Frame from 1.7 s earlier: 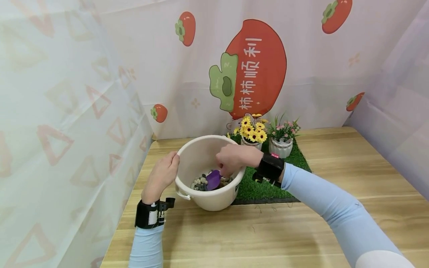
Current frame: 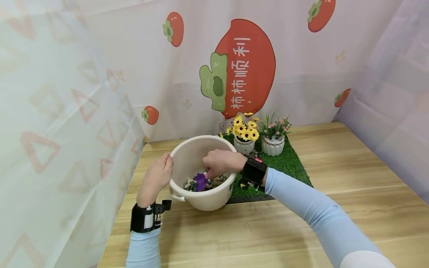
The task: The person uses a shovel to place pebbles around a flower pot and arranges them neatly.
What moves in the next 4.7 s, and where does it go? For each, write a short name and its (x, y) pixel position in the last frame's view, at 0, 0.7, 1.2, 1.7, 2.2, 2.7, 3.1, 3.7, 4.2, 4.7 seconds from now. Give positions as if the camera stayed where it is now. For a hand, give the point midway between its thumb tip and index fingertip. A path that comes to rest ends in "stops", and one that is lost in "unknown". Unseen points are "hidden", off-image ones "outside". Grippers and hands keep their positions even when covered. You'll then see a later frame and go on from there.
purple shovel with pink handle: (201, 180) (200, 180) (198, 180) (198, 176) (197, 171) (198, 168) (199, 164) (203, 158) (208, 153) (221, 148)
scoopful of mixed pebbles: hidden hidden (188, 185) (184, 182) (182, 177) (181, 172) (181, 166) (185, 160) (192, 154) (203, 148)
right hand: (208, 174) (206, 176) (203, 177) (206, 171) (206, 168) (207, 166) (208, 164) (214, 159) (220, 154) (233, 147)

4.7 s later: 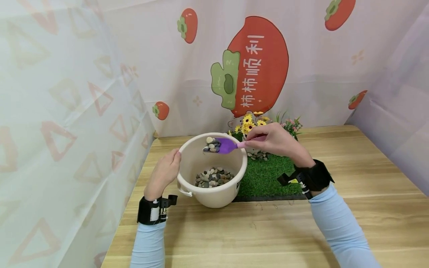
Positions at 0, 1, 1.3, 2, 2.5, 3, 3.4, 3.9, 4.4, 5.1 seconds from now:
purple shovel with pink handle: (230, 146) (251, 140) (256, 139) (263, 142) (272, 142) (276, 143) (279, 145) (281, 145) stops
scoopful of mixed pebbles: (212, 145) (232, 137) (238, 136) (247, 139) (256, 139) (260, 141) (263, 142) (266, 142) (268, 142) (270, 144)
right hand: (243, 146) (266, 140) (272, 140) (279, 144) (287, 144) (292, 145) (294, 146) stops

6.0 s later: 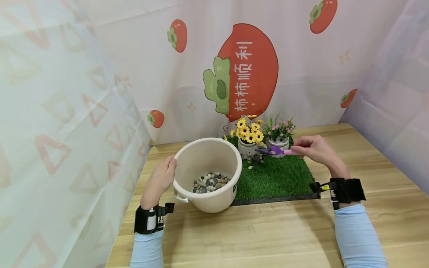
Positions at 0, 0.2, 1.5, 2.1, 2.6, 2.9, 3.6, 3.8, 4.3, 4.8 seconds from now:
purple shovel with pink handle: (278, 151) (280, 151) (283, 156) (284, 159) (288, 157) (292, 157) (293, 155) (289, 154) (287, 153) (278, 148)
right hand: (290, 149) (292, 150) (294, 152) (296, 153) (300, 152) (307, 150) (309, 150) (306, 150) (305, 150) (299, 145)

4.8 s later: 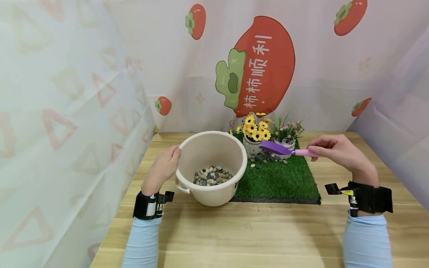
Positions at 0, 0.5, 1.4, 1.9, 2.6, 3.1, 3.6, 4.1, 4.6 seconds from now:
purple shovel with pink handle: (285, 150) (277, 145) (255, 144) (249, 146) (241, 150) (238, 151) (237, 154) (234, 157) (232, 158)
right hand: (307, 150) (301, 141) (277, 137) (269, 137) (257, 141) (251, 142) (245, 147) (240, 148) (235, 149)

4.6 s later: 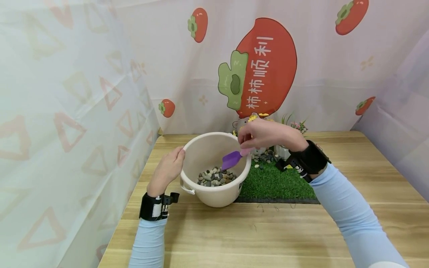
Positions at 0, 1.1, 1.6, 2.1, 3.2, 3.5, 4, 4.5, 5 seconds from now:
purple shovel with pink handle: (235, 158) (234, 161) (232, 165) (230, 163) (228, 169) (224, 167) (218, 173) (215, 175) (214, 174)
right hand: (238, 149) (234, 154) (230, 158) (230, 157) (228, 164) (229, 161) (223, 169) (222, 176) (220, 171)

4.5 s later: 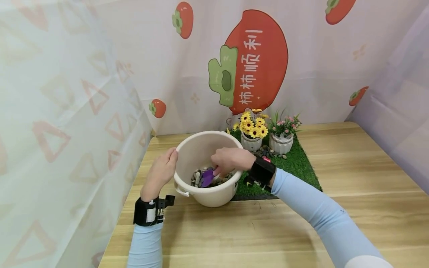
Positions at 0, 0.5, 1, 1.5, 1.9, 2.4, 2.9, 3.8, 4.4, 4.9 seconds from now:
purple shovel with pink handle: (209, 175) (207, 175) (203, 174) (204, 170) (204, 164) (207, 156) (219, 148) (260, 137) (283, 142) (293, 152)
scoopful of mixed pebbles: (198, 179) (197, 179) (192, 180) (190, 177) (187, 169) (189, 158) (201, 149) (242, 136) (265, 140) (276, 148)
right hand: (216, 176) (214, 172) (210, 172) (214, 167) (215, 163) (218, 159) (233, 150) (276, 140) (299, 146) (308, 156)

